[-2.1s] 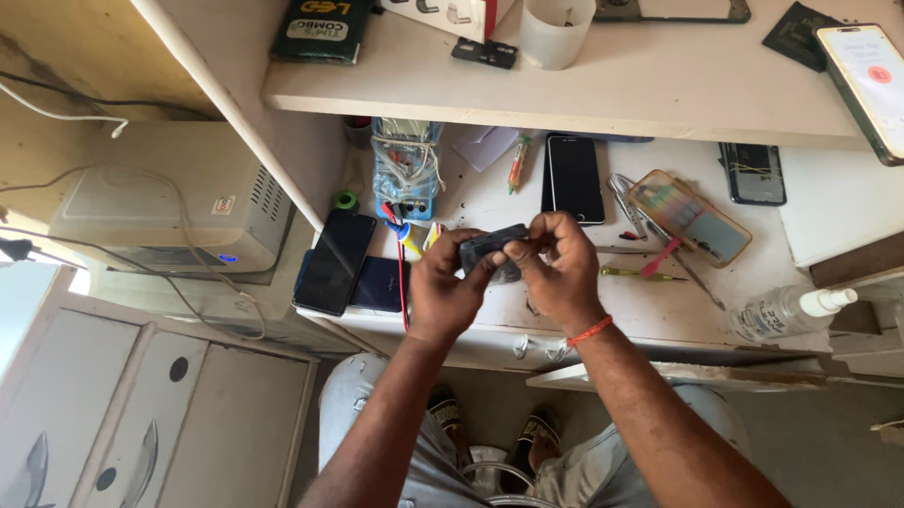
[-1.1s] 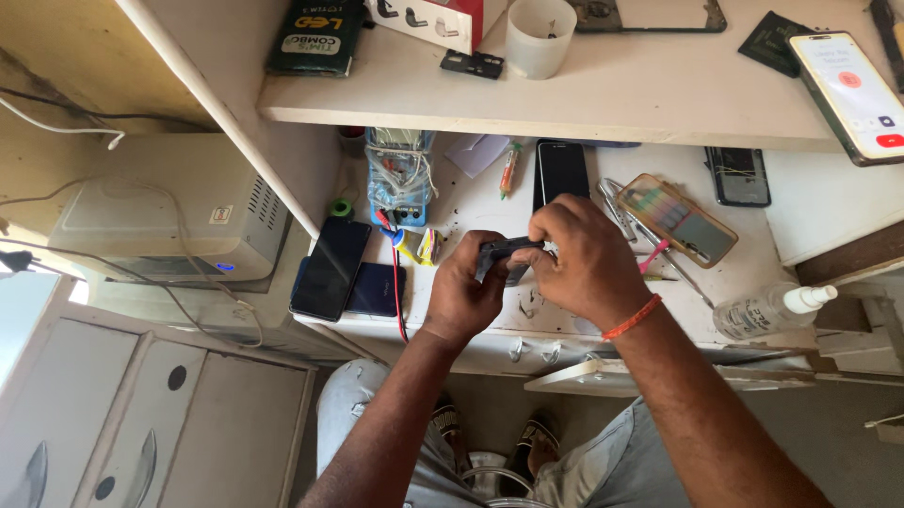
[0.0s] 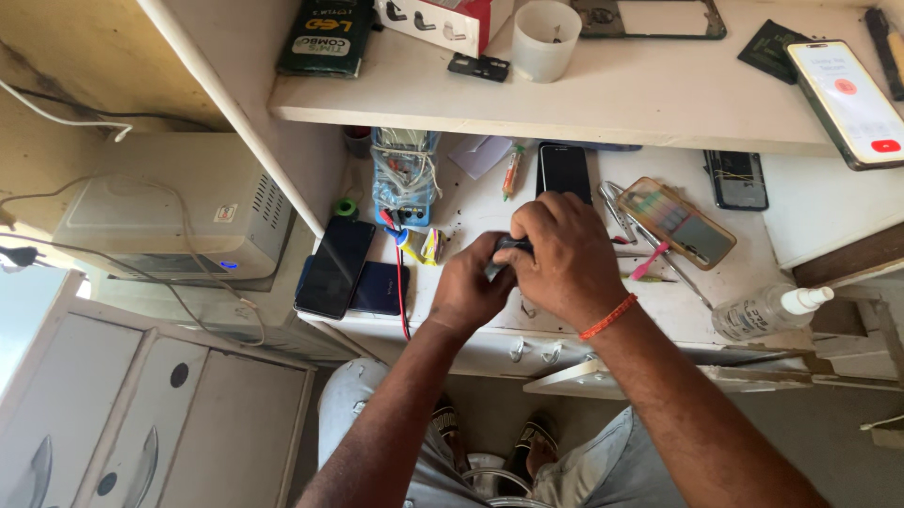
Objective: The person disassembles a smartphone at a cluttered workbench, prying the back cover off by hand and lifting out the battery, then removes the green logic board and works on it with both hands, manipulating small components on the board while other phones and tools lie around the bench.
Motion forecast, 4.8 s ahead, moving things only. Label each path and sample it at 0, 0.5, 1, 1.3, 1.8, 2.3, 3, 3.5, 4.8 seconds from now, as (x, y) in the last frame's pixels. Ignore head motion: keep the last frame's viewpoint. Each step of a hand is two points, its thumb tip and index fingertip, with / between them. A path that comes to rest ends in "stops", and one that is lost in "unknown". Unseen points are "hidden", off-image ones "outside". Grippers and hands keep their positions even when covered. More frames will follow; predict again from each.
smartphone body with green logic board: (510, 251) (524, 263) (517, 267) (504, 268) (489, 267) (487, 265) (497, 263) (523, 264) (482, 250)
dark phone back cover: (513, 246) (525, 257) (517, 263) (504, 263) (489, 262) (487, 261) (502, 259) (525, 260) (484, 243)
left hand: (516, 270)/(509, 242) (495, 271)/(498, 253) (496, 274)/(494, 260) (481, 278)/(464, 264) (482, 277)/(458, 262) (480, 277)/(460, 264) (465, 278)/(458, 264) (470, 281)/(461, 267) (494, 255)/(476, 239)
right hand: (501, 254)/(522, 234) (530, 255)/(567, 248) (538, 271)/(566, 262) (532, 272)/(560, 260) (502, 280)/(515, 260) (493, 277)/(506, 257) (449, 281)/(461, 261) (453, 276)/(441, 263) (486, 255)/(520, 230)

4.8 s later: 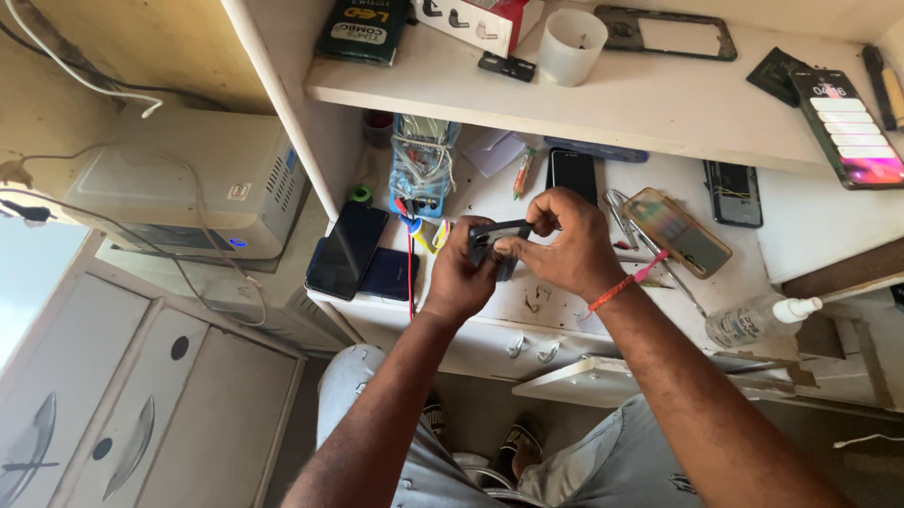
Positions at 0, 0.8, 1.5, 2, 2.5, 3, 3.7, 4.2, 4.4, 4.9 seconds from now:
smartphone body with green logic board: (497, 240) (498, 244) (512, 228) (522, 242) (505, 247) (493, 247) (484, 238) (486, 237) (485, 235) (501, 244)
dark phone back cover: (500, 233) (500, 235) (517, 228) (526, 239) (508, 247) (497, 254) (534, 240) (524, 241) stops
left hand: (507, 246)/(491, 229) (512, 246)/(495, 234) (499, 268)/(496, 250) (497, 258)/(507, 248) (479, 253)/(497, 261) (473, 236)/(487, 264) (471, 247)/(478, 252) (477, 251)/(484, 254) (477, 248)/(486, 254) (493, 267)/(507, 266)
right hand: (502, 244)/(537, 222) (504, 246)/(530, 224) (520, 225)/(549, 192) (519, 231)/(522, 217) (508, 230)/(516, 215) (491, 221)/(510, 224) (542, 202)/(537, 211) (532, 212)/(531, 214) (510, 213)/(516, 216) (527, 232)/(546, 211)

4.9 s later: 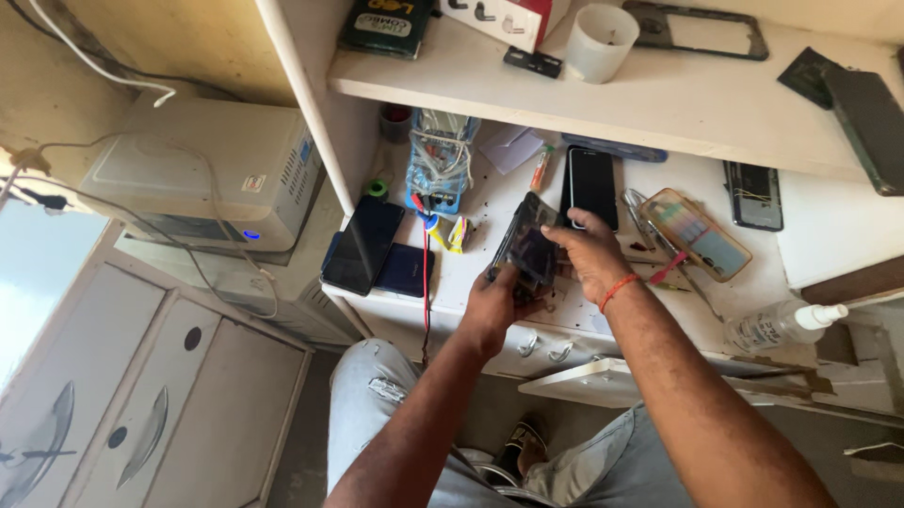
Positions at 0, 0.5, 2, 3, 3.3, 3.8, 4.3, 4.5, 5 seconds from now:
smartphone body with green logic board: (517, 243) (511, 261) (539, 253) stops
dark phone back cover: (534, 243) (536, 254) (494, 226) (489, 231) (491, 231) (496, 221) (519, 235) (567, 227) (658, 234)
left hand: (510, 266)/(523, 265) (527, 287)/(482, 269) (509, 269)/(493, 268) (510, 283)/(491, 263) (510, 284)/(491, 267) (492, 269)/(484, 260) (517, 292)/(509, 283) (505, 268)/(499, 260) (519, 276)/(499, 261)
right hand: (545, 231)/(563, 210) (546, 258)/(550, 239) (569, 241)/(562, 233) (535, 243)/(534, 230) (535, 241)/(537, 231) (557, 239)/(565, 234) (536, 274)/(538, 279) (576, 262)/(575, 268) (678, 250)/(682, 264)

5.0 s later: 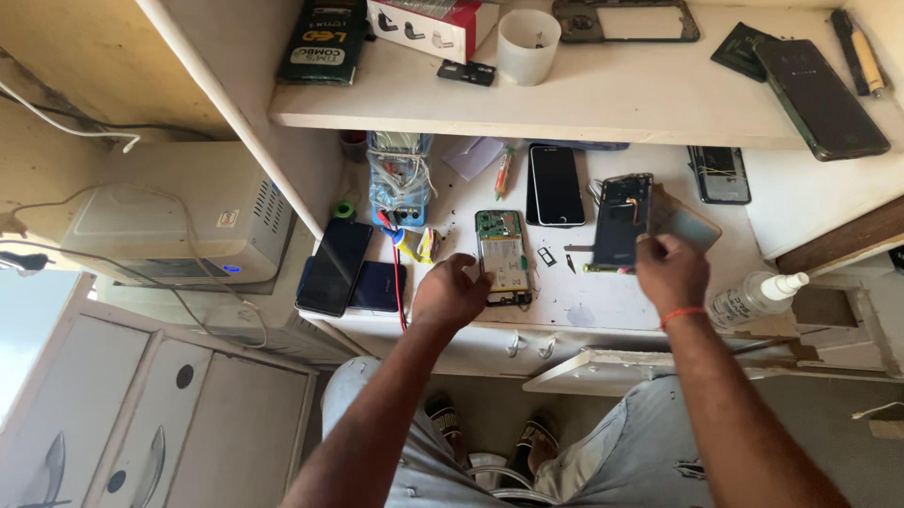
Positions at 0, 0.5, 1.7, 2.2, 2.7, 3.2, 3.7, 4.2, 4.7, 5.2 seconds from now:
smartphone body with green logic board: (503, 257) (506, 253) (508, 282) (501, 284) (502, 287) (502, 286) (504, 281) (507, 278) (507, 277) (493, 270)
left hand: (488, 280)/(469, 267) (500, 283)/(477, 252) (475, 275)/(457, 250) (477, 279)/(458, 259) (477, 280)/(456, 264) (466, 285)/(456, 267) stops
right hand: (643, 235)/(650, 248) (527, 294)/(533, 273) (515, 308)/(533, 271) (526, 286)/(536, 259) (527, 295)/(535, 264) (511, 326)/(525, 272) (530, 311)/(529, 264) (540, 306)/(533, 260) (543, 297)/(538, 263) (501, 297)/(494, 286)

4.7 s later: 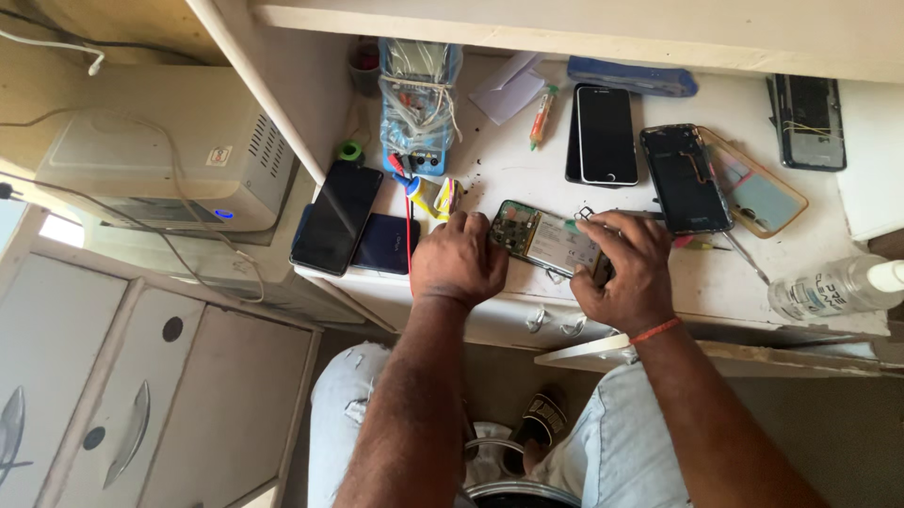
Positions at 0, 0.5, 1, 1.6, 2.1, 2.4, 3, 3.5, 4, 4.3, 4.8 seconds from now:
right hand: (585, 269)/(582, 226) (533, 266)/(526, 251) (538, 269)/(528, 253) (539, 269)/(529, 251) (541, 269)/(531, 250) (538, 267)/(529, 252) (537, 266)/(531, 237) (530, 264)/(520, 241) (548, 251)/(545, 229) (559, 247)/(555, 229) (551, 252)/(554, 218)

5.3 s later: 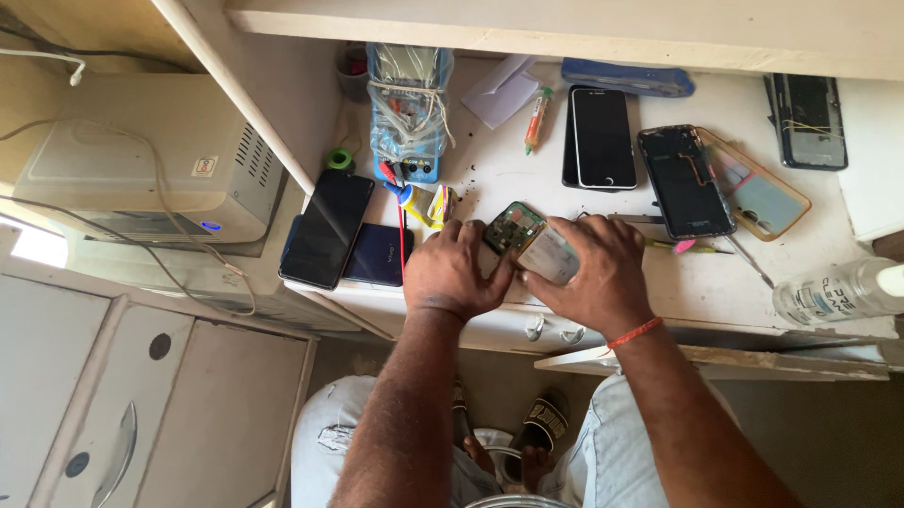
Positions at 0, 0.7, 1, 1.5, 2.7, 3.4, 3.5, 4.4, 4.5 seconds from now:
smartphone body with green logic board: (535, 246) (534, 259) (533, 259) (534, 256) (535, 260) (529, 264) (538, 263) (529, 265) (529, 263)
left hand: (511, 258)/(477, 233) (509, 257)/(477, 222) (510, 257)/(479, 226) (510, 254)/(483, 225) (509, 256)/(480, 228) (487, 255)/(470, 239) stops
right hand: (530, 277)/(549, 220) (544, 231)/(528, 231) (540, 230)/(524, 230) (537, 232)/(532, 234) (550, 226)/(539, 229) (511, 255)/(499, 220) (508, 256)/(492, 222) (535, 229)/(514, 217) (532, 230)/(517, 219)

